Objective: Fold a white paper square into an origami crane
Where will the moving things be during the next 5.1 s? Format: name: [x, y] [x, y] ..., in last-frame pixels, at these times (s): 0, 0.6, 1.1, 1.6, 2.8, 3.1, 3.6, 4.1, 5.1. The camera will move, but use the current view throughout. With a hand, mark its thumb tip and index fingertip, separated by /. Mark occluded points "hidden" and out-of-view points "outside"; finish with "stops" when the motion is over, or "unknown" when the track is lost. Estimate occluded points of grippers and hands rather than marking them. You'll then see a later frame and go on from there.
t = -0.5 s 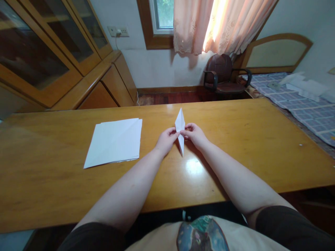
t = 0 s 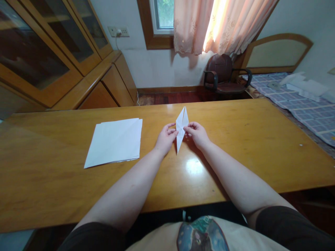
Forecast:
left hand: [179, 131]/[175, 125] [181, 134]/[182, 130] [182, 134]/[181, 130] [180, 133]/[180, 129] [179, 131]/[176, 130] [179, 131]/[176, 130] [179, 131]/[176, 131] [179, 132]/[175, 128] [181, 132]/[178, 129]
right hand: [184, 127]/[188, 128] [182, 130]/[185, 127] [181, 131]/[185, 129] [182, 131]/[184, 130] [181, 131]/[184, 132] [182, 131]/[184, 131] [182, 132]/[186, 131] [182, 132]/[184, 127] [178, 134]/[181, 134]

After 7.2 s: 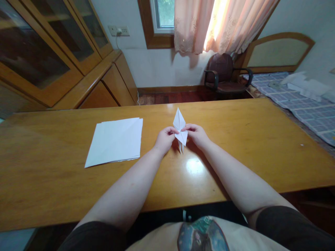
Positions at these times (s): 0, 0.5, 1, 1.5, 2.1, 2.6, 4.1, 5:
folded white paper crane: [180, 130] [181, 130] [181, 130] [181, 130] [190, 123] [176, 125] [186, 148] [188, 149]
left hand: [179, 134]/[178, 133] [179, 134]/[178, 133] [179, 132]/[175, 129] [179, 132]/[177, 130] [171, 126]/[167, 124] [167, 122]/[166, 124] [178, 129]/[175, 132] [178, 131]/[178, 131]
right hand: [183, 133]/[183, 131] [185, 129]/[184, 131] [183, 131]/[188, 127] [187, 123]/[184, 128] [188, 124]/[190, 123] [189, 123]/[187, 125] [179, 142]/[184, 145] [178, 138]/[181, 143]

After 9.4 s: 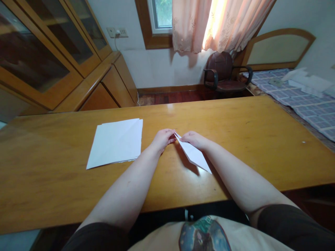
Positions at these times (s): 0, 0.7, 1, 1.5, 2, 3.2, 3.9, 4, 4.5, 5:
folded white paper crane: [193, 152] [195, 149] [188, 157] [190, 161] [198, 159] [199, 153] [196, 152] [197, 153] [196, 152] [194, 150]
left hand: [176, 131]/[175, 134] [178, 134]/[176, 130] [180, 134]/[180, 131] [183, 136]/[183, 132] [183, 138]/[183, 134] [179, 138]/[177, 136] [179, 135]/[178, 135] [180, 135]/[178, 135] [177, 135]/[175, 135] [172, 127]/[172, 129]

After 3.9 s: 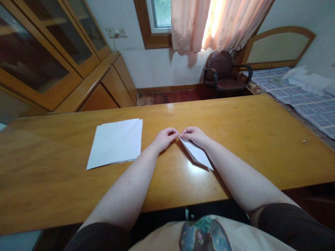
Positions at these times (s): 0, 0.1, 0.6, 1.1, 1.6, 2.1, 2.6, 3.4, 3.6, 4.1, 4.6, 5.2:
folded white paper crane: [196, 152] [197, 153] [196, 152] [194, 150] [193, 151] [192, 151] [193, 151] [183, 143] [182, 145] [183, 145] [184, 144] [185, 142]
left hand: [179, 135]/[178, 135] [180, 135]/[178, 135] [177, 134]/[175, 135] [172, 127]/[172, 129] [177, 132]/[178, 133] [177, 132]/[177, 134] [176, 132]/[176, 134] [181, 136]/[177, 128] [180, 138]/[180, 136] [180, 153]/[185, 140] [180, 148]/[185, 140] [180, 143]/[183, 146]
right hand: [180, 137]/[182, 137] [180, 136]/[183, 137] [181, 139]/[182, 140] [182, 137]/[184, 138] [180, 136]/[183, 137] [180, 136]/[183, 137] [179, 136]/[182, 136] [180, 133]/[183, 134] [181, 137]/[183, 132] [188, 143]/[182, 141] [189, 145]/[182, 141] [188, 140]/[184, 140]

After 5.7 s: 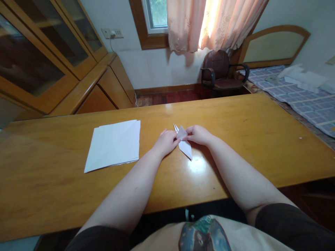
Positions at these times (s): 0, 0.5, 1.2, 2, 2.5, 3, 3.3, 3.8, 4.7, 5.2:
folded white paper crane: [183, 142] [183, 141] [182, 141] [183, 142] [184, 142] [184, 141] [184, 141] [184, 141] [182, 137] [176, 132]
left hand: [181, 141]/[181, 141] [181, 140]/[178, 141] [179, 138]/[177, 139] [182, 141]/[184, 135] unknown
right hand: [184, 139]/[183, 138] [183, 138]/[189, 140] [184, 138]/[187, 137] [185, 138]/[187, 137] [182, 139]/[188, 137] [187, 140]/[192, 136] [187, 139]/[192, 136] [187, 140]/[192, 137] [184, 136]/[188, 133] [179, 132]/[180, 130]

